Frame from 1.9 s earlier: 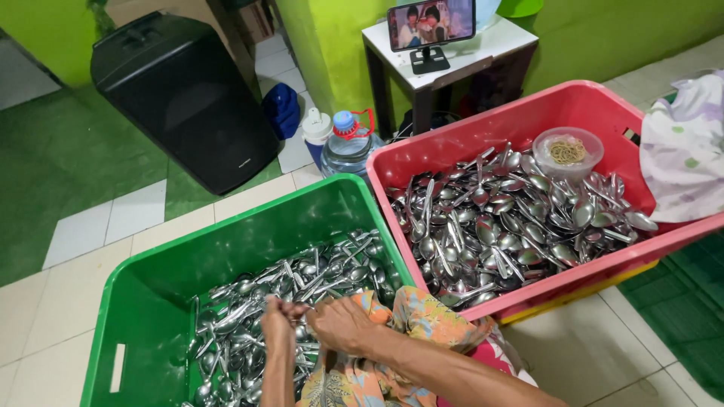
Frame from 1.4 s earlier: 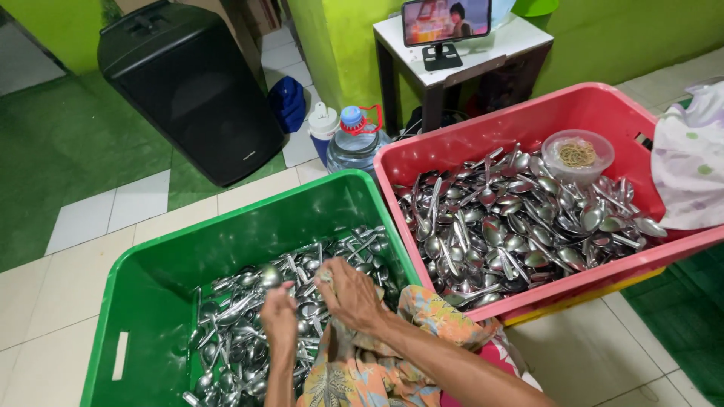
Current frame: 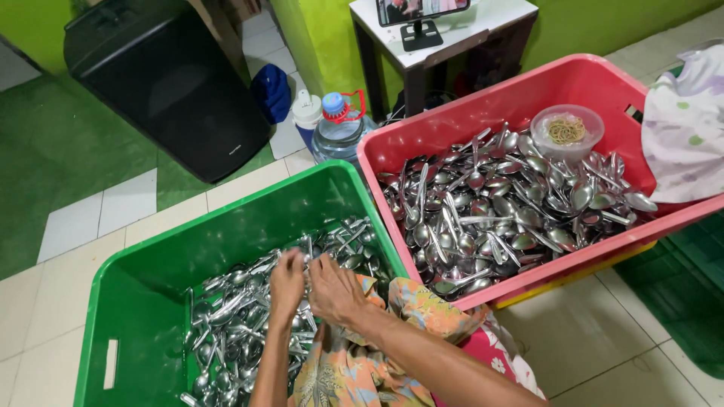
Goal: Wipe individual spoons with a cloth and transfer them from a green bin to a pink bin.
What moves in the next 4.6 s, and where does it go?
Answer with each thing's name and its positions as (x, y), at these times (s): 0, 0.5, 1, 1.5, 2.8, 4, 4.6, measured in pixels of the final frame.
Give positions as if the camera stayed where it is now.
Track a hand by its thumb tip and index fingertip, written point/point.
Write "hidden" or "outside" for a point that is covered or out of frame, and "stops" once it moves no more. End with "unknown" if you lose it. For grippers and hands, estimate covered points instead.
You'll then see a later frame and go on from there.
orange floral cloth: (368, 350) (360, 339) (360, 352) (342, 350) (347, 349) (337, 347) (357, 352)
metal spoon: hidden hidden hidden (275, 270) (311, 273) (284, 274) (319, 256)
left hand: (301, 259)/(300, 252) (307, 318)/(299, 308) (309, 335)/(296, 344) (278, 301)/(276, 292) (307, 302)/(316, 311) (284, 301)/(299, 305) (334, 321)/(334, 320)
right hand: (317, 286)/(316, 269) (306, 289)/(290, 268) (302, 290)/(298, 275) (312, 272)/(302, 260) (322, 244)/(313, 254) (308, 239)/(305, 250) (311, 248)/(305, 256)

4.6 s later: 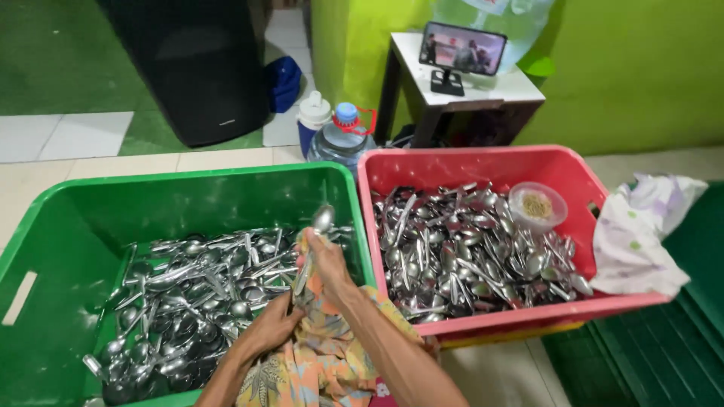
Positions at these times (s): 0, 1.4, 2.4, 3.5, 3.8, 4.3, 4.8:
orange floral cloth: (322, 345) (330, 343) (326, 329) (334, 353) (327, 352) (328, 354) (333, 349)
metal spoon: (313, 243) (265, 300) (295, 277) (261, 309) (255, 306) (270, 293) (289, 249)
left hand: (307, 309)/(305, 309) (252, 299)/(261, 304) (284, 302)/(292, 317) (248, 311)/(248, 307) (232, 309)/(224, 314) (259, 299)/(267, 316) (283, 278)/(293, 298)
right hand: (311, 233)/(301, 238) (305, 245)/(307, 235) (323, 229)/(310, 223) (267, 315)/(273, 317) (268, 295)/(280, 300) (280, 262)/(287, 262) (282, 264)/(277, 262)

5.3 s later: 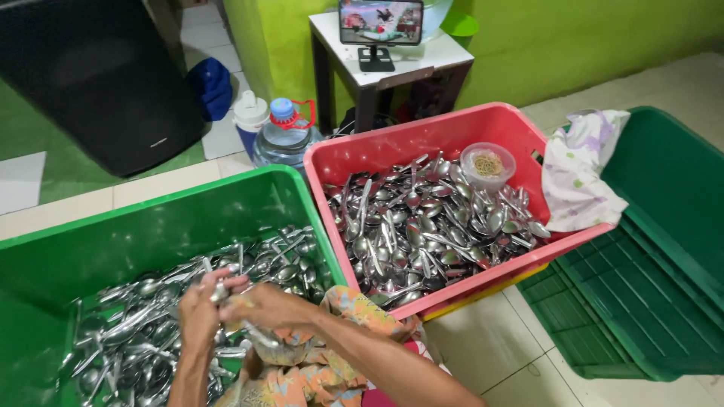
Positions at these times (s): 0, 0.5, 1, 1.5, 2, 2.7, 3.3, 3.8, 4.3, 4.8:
orange floral cloth: (317, 362) (314, 362) (308, 361) (320, 359) (316, 365) (296, 364) (311, 340) (309, 343) (305, 355) (300, 354)
metal spoon: (240, 317) (220, 305) (181, 283) (239, 272) (238, 311) hidden hidden hidden hidden hidden
metal spoon: hidden hidden hidden hidden hidden hidden (225, 301) (221, 276) (204, 292) (219, 288)
left hand: (210, 278)/(225, 269) (205, 308)/(205, 300) (164, 277)/(166, 271) (216, 275)/(218, 263) (250, 298)/(196, 264) (200, 317)/(191, 295) (232, 335)/(231, 318) (218, 307)/(215, 295) (194, 286)/(197, 286) (218, 304)/(223, 292)
right hand: (227, 318)/(238, 327) (246, 327)/(246, 317) (240, 353)/(250, 330) (238, 277)/(236, 250) (238, 289)/(236, 286) (262, 254)/(259, 251) (251, 267)/(256, 264) (243, 273)/(250, 266) (250, 272)/(262, 269) (256, 275)/(254, 259)

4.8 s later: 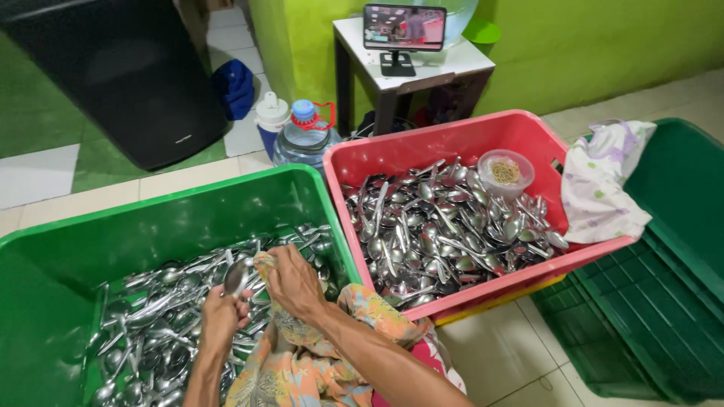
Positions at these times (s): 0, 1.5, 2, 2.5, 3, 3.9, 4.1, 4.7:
metal spoon: (234, 283) (249, 281) (251, 284) (283, 251) (287, 253) (266, 276) (254, 318) (238, 304)
left hand: (232, 298)/(237, 287) (244, 298)/(250, 301) (254, 292)/(265, 297) (301, 316)/(290, 310) (285, 310)/(284, 300) (248, 291)/(238, 266) (248, 287)/(262, 279) (219, 290)/(236, 281)
right hand: (271, 270)/(270, 255) (284, 253)/(277, 249) (257, 276)/(251, 262) (284, 248)/(278, 257) (290, 249)/(290, 259) (266, 276)/(265, 285) (245, 303)/(241, 307) (250, 284)/(245, 271)

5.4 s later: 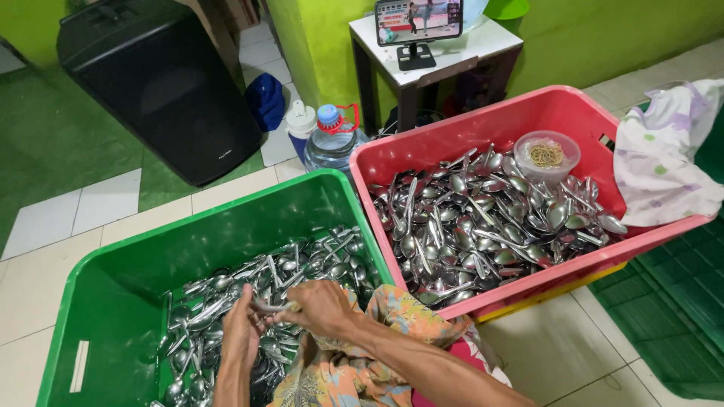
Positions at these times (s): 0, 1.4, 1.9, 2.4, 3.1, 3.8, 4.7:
metal spoon: (271, 306) (268, 306) (271, 290) (250, 309) (273, 290) (290, 300) (319, 225)
left hand: (246, 289)/(258, 298) (245, 298)/(241, 291) (261, 272)/(262, 259) (230, 292)/(237, 280) (278, 288)/(292, 288) (292, 294)/(305, 302) (286, 235)/(292, 219)
right hand: (281, 315)/(300, 310) (289, 287)/(289, 288) (301, 270)/(300, 271) (289, 317)/(288, 316) (290, 299)/(294, 307) (299, 289)/(300, 283) (301, 317)/(310, 309)

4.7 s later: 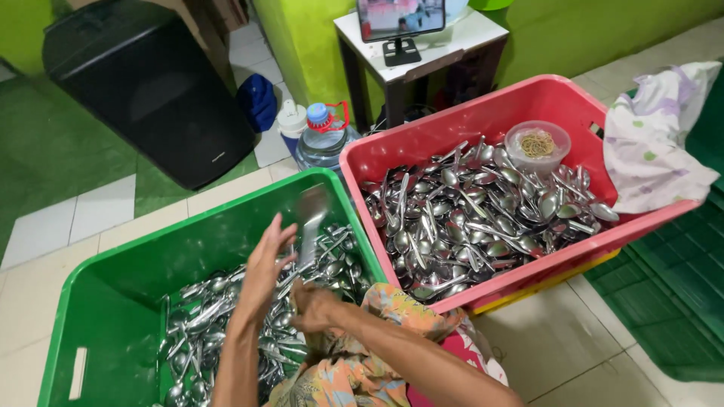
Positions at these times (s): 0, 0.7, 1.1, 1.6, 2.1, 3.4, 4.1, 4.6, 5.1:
orange floral cloth: (356, 362) (345, 346) (330, 333) (338, 330) (341, 308) (349, 352) (348, 346) (343, 348) (349, 352)
metal spoon: (311, 226) (463, 189) stops
metal spoon: hidden hidden hidden hidden hidden (295, 298) (296, 293) (282, 268) (283, 292)
left hand: (275, 238)/(282, 222) (286, 289)/(292, 298) (271, 298)/(276, 299) (274, 319)/(266, 309) (285, 301)/(285, 294) (293, 304)/(299, 312) (291, 306)/(299, 312) (277, 309)/(288, 297) (286, 303)/(299, 304)
right hand: (297, 319)/(305, 311) (296, 290)/(308, 273) (335, 221)/(333, 229) (331, 244)/(332, 217) (327, 242)/(322, 220) (304, 267)/(313, 253) (308, 257)/(316, 245) (322, 253)/(325, 228) (302, 269)/(288, 258)

